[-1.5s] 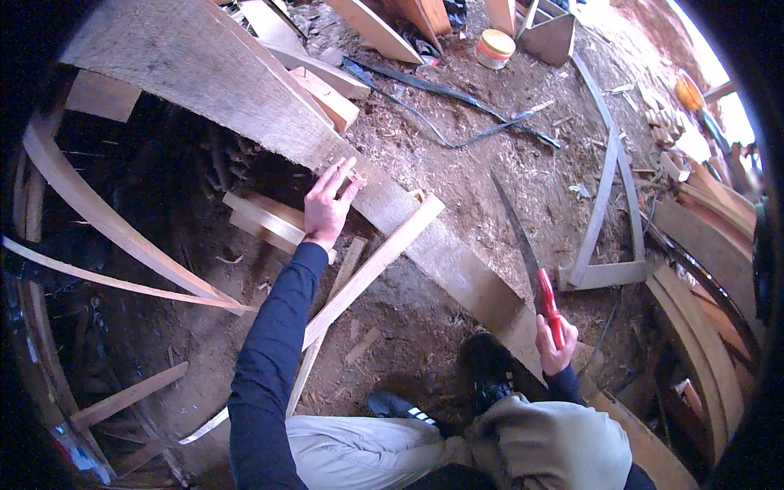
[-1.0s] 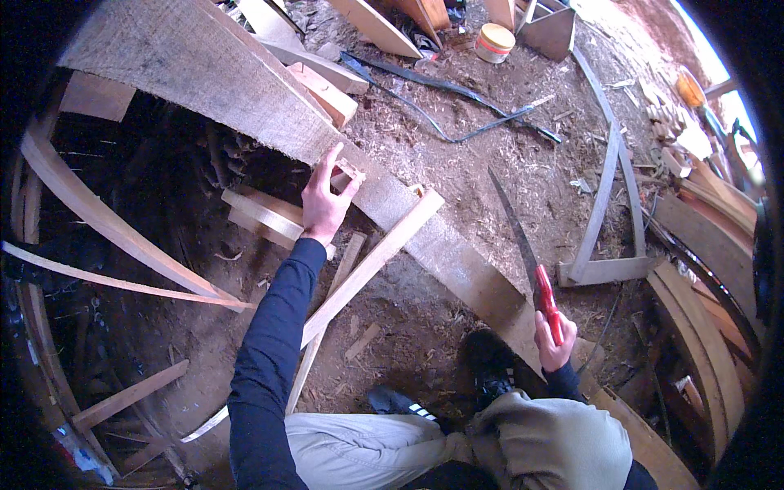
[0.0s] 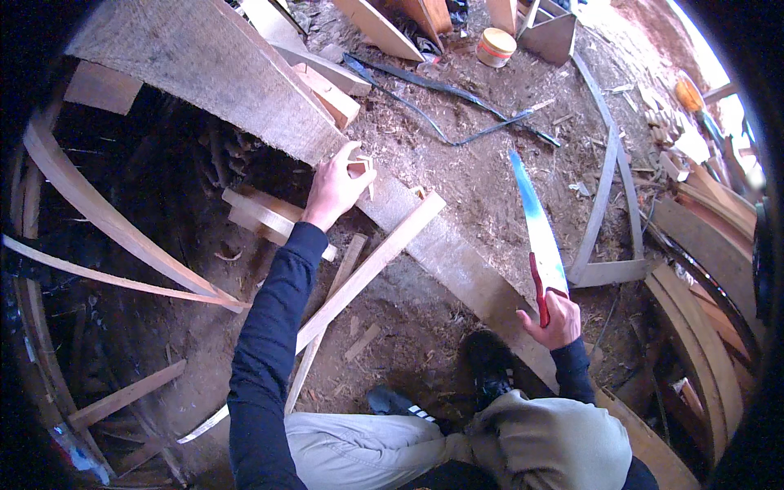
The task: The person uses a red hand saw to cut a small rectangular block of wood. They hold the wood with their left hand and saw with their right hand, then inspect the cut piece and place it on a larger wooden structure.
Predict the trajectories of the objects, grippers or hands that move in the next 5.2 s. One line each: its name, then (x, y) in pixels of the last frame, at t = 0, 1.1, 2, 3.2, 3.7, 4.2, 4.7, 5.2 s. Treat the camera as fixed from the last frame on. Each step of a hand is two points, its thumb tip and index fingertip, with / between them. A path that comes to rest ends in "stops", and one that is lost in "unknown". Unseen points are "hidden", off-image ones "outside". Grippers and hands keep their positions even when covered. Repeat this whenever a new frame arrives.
small rectangular wood block: (361, 168) (444, 247) (455, 263) (454, 294) (449, 297) (447, 298) (449, 305) (468, 268)
small rectangular wood block: (418, 192) (453, 261) (471, 268) (461, 288) (456, 291) (454, 292) (456, 299) (471, 267)
left hand: (375, 172)/(360, 147) (449, 251)/(441, 219) (450, 280)/(454, 251) (440, 317)/(463, 271) (446, 318)/(465, 267) (447, 323)/(464, 266) (448, 329)/(466, 273) (449, 302)/(439, 271)
right hand: (528, 311)/(549, 311) (460, 256)/(456, 245) (489, 265)/(463, 258) (462, 304)/(453, 281) (461, 303)/(449, 288) (459, 300)/(447, 288) (459, 311)/(450, 300) (476, 269)/(469, 262)

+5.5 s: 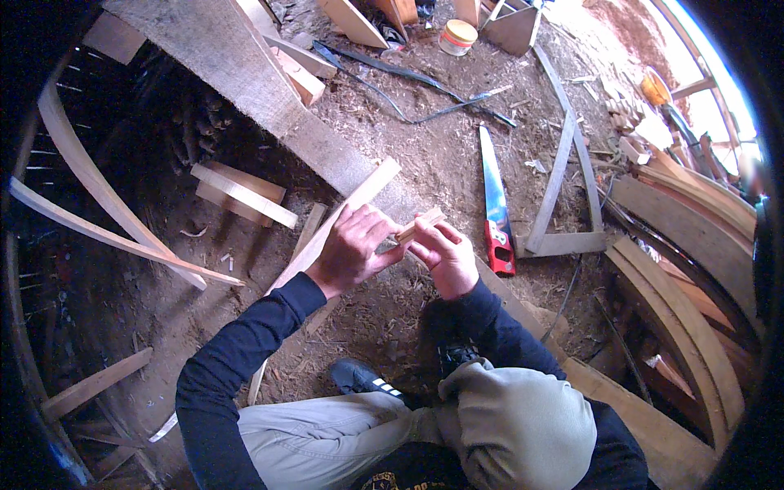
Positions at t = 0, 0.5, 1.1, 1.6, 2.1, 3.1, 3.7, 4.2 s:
small rectangular wood block: (418, 225) (407, 238) (409, 226) (409, 231) (422, 238) (404, 216) (412, 232) (335, 146)
small rectangular wood block: (423, 230) (416, 232) (408, 233) (409, 239) (421, 247) (408, 222) (422, 234) hidden
left hand: (402, 248)/(394, 231) (381, 244)/(385, 235) (389, 238)/(388, 220) (391, 243)/(392, 224) (407, 253)/(402, 232) (401, 242)/(384, 226) (400, 242)/(378, 208) (310, 221)/(293, 216)
right hand: (427, 224)/(419, 218) (432, 237)/(421, 238) (433, 241)/(440, 218) (437, 250)/(444, 224) (429, 265)/(450, 227) (414, 239)/(411, 225) (419, 244)/(403, 236) (347, 161)/(354, 143)

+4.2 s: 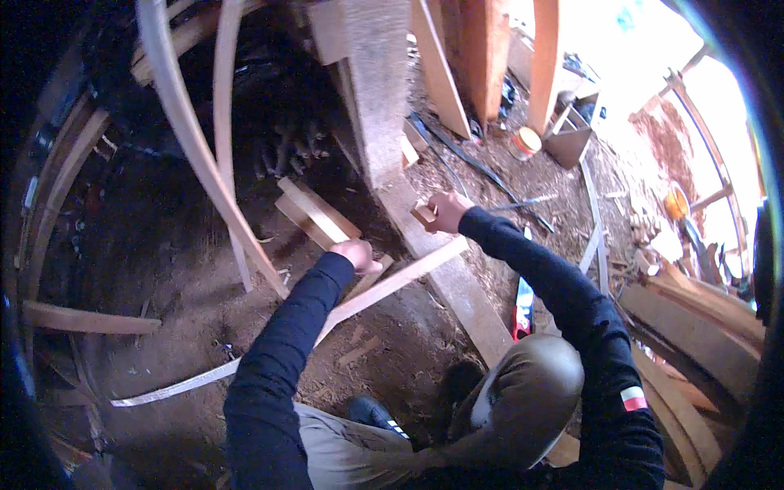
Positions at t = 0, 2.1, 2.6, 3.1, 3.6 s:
small rectangular wood block: (424, 214) (401, 195) stops
left hand: (379, 268)/(362, 259) (357, 242)/(358, 263) (349, 237)/(350, 260) (357, 254)/(352, 248) (383, 231)/(360, 238)
right hand: (429, 229)/(436, 216) (423, 202)/(411, 181) (450, 207)/(442, 190) (459, 216)/(455, 201) (486, 229)/(483, 195)

